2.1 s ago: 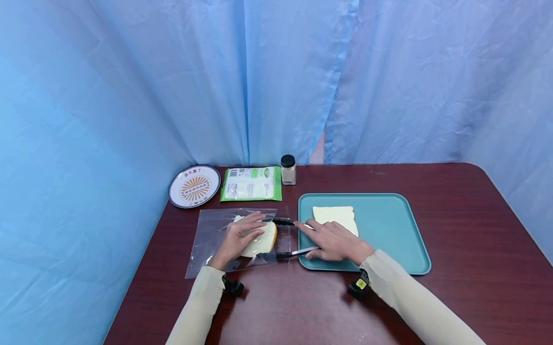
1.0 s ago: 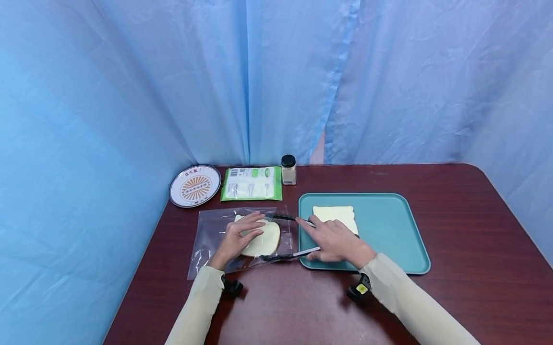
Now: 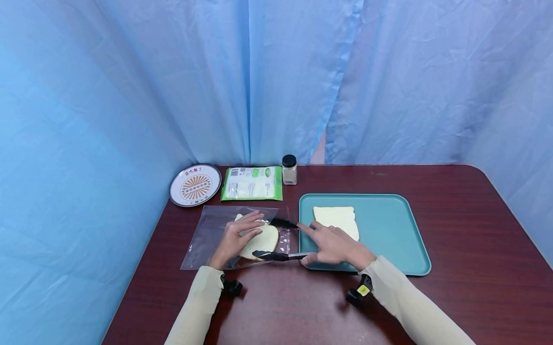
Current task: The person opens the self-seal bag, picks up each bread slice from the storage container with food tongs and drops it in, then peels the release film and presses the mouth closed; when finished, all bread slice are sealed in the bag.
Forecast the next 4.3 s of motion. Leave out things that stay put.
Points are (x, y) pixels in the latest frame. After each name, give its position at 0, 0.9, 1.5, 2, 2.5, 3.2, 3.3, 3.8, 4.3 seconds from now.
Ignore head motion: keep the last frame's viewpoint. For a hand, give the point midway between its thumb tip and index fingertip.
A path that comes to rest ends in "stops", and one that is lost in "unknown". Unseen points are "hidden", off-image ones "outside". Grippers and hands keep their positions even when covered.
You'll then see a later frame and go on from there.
black-tipped metal food tongs: (308, 243) (338, 237) (362, 244) (373, 263) (374, 274) (367, 284) (366, 284) (357, 285) (354, 283)
right hand: (303, 241) (336, 234) (362, 240) (372, 257) (374, 271) (368, 279) (368, 280) (361, 280) (358, 279)

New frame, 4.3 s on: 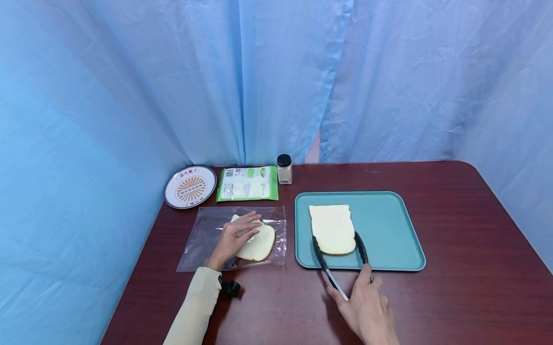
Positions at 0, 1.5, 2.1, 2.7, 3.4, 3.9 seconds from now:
black-tipped metal food tongs: (350, 280) (354, 277) (358, 275) (371, 269) (382, 264) (378, 257)
right hand: (353, 276) (356, 276) (363, 275) (373, 270) (383, 267) (381, 259)

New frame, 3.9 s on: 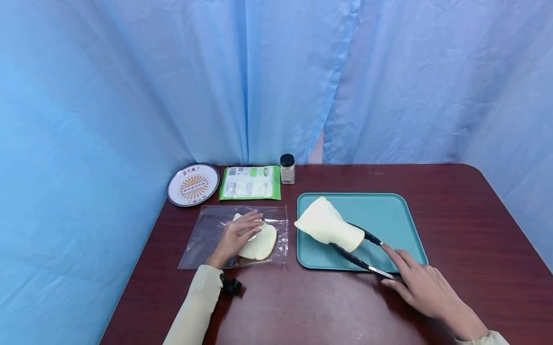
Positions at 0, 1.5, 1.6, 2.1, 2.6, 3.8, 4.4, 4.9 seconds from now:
black-tipped metal food tongs: (380, 259) (349, 251) (347, 250) (338, 247) (329, 245) (314, 239) (309, 238) (307, 236)
white bread slice: (328, 225) (295, 237) (293, 237) (285, 237) (276, 237) (265, 235) (261, 233) (260, 233)
right hand: (383, 261) (352, 252) (351, 252) (343, 248) (332, 245) (317, 239) (312, 238) (311, 237)

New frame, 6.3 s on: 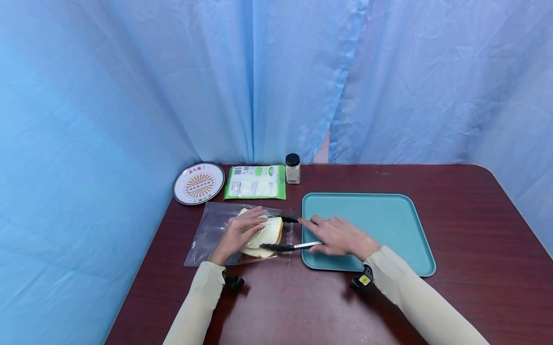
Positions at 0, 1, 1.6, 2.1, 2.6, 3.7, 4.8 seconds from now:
black-tipped metal food tongs: (303, 234) (304, 236) (299, 234) (295, 234) (294, 235) (293, 230) (325, 231)
white bread slice: (258, 230) (258, 233) (253, 231) stops
right hand: (307, 235) (308, 237) (302, 235) (297, 234) (296, 235) (296, 230) (328, 231)

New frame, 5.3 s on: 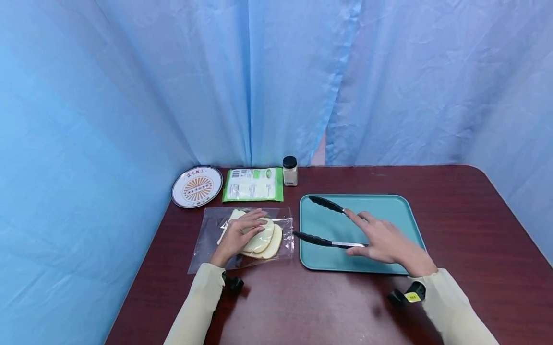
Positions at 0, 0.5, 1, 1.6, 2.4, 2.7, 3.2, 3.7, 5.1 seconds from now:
black-tipped metal food tongs: (346, 230) (381, 229) (417, 232) (450, 237) (470, 244) (471, 246) stops
right hand: (349, 229) (384, 228) (419, 229) (452, 232) (475, 238) (475, 240) (474, 241) (474, 241) (403, 236)

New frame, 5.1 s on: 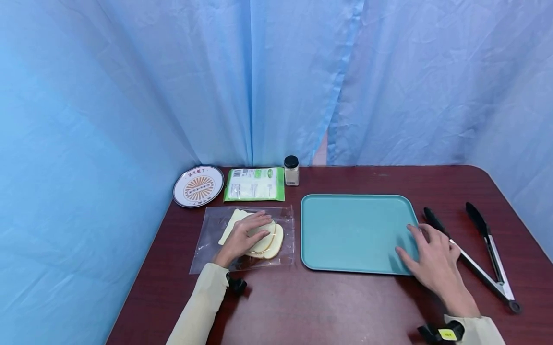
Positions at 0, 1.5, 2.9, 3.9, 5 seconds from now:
left hand: (275, 225) (277, 222) (291, 222) stops
right hand: (405, 237) (279, 286) (278, 291) (277, 289) (303, 217)

